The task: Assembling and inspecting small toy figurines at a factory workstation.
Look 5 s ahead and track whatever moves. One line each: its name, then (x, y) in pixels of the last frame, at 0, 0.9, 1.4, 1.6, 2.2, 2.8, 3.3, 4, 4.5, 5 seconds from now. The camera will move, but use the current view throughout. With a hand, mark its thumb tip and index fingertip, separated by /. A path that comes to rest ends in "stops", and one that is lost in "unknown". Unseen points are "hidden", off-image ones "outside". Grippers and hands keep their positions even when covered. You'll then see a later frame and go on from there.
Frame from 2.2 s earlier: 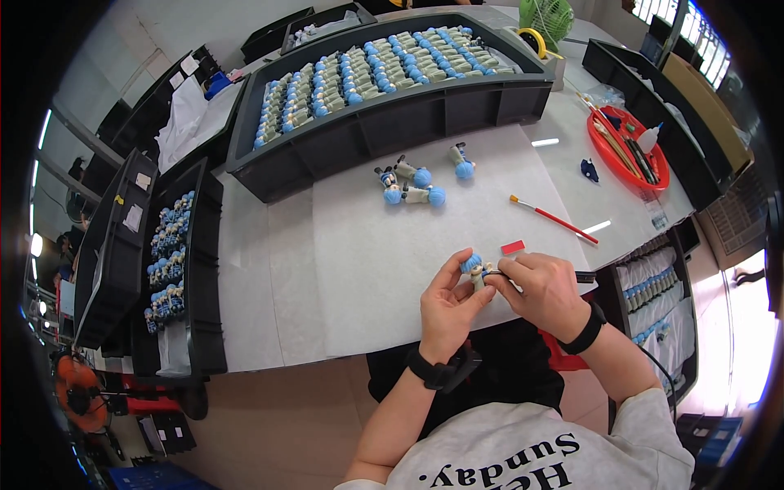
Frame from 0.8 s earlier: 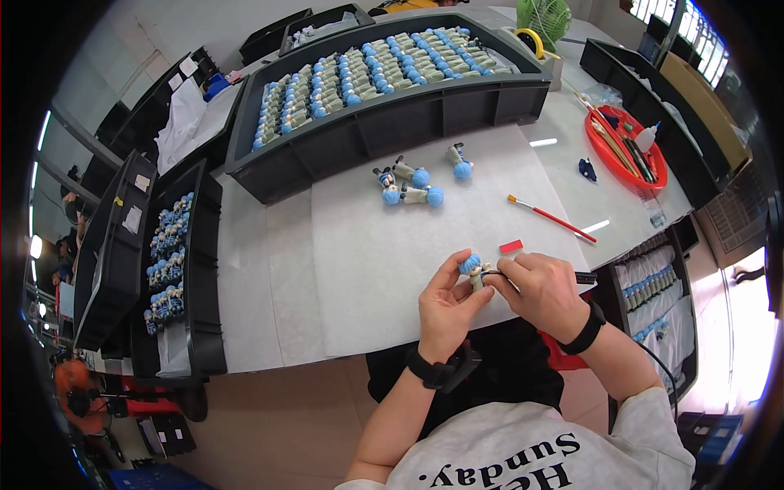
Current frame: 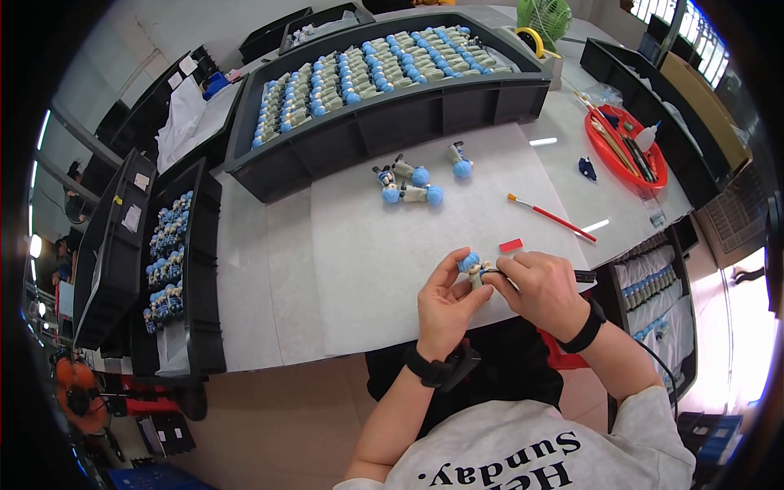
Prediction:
black utility knife: (538, 273) (520, 160) (518, 168) stops
red-handled paintbrush: (552, 217) (552, 217) (552, 217) (553, 212) (572, 249) (554, 293) (559, 273) (551, 211) (550, 224) (550, 224)
right hand: (496, 278)/(507, 272) (520, 169)/(508, 157) (526, 207)/(520, 180) (545, 212)/(530, 193) (530, 256)/(522, 239) (499, 280)/(503, 276) (540, 252)/(535, 239) (543, 206)/(535, 192) (485, 279)/(475, 254) (475, 296)/(484, 249)

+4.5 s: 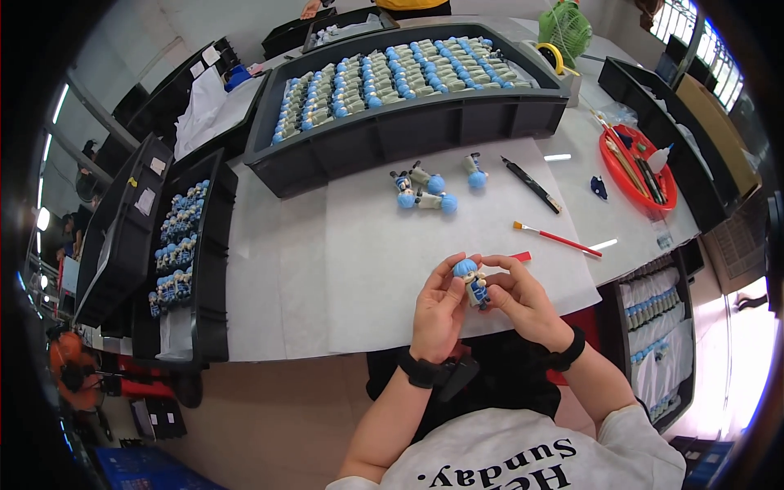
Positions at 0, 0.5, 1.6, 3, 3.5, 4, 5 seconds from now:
blue-haired toy figurine: (473, 282) (470, 280) (473, 284) (469, 281) (478, 278) (470, 281) (674, 392)
left hand: (455, 276)/(462, 253) (453, 274)/(461, 253) (452, 273)/(460, 264) (450, 273)/(461, 256) (456, 277)/(460, 256) (458, 287)/(461, 263) (392, 274)/(387, 247)
right hand: (490, 289)/(483, 264) (480, 305)/(491, 260) (496, 293)/(490, 268) (487, 307)/(494, 268) (487, 303)/(502, 260) (481, 295)/(485, 277) (673, 395)/(678, 390)

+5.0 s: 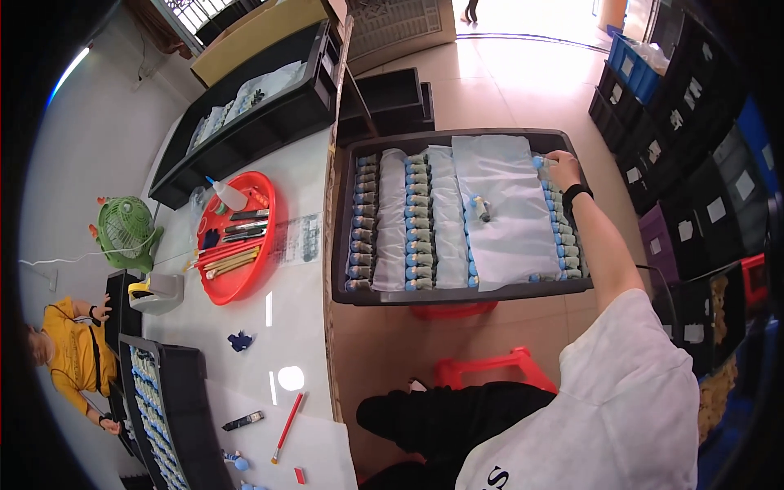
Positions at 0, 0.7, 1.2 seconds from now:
blue-haired toy figurine: (546, 163) (551, 178) hidden
right hand: (550, 165)/(546, 156) (556, 179)/(550, 174) (530, 162)/(526, 151)

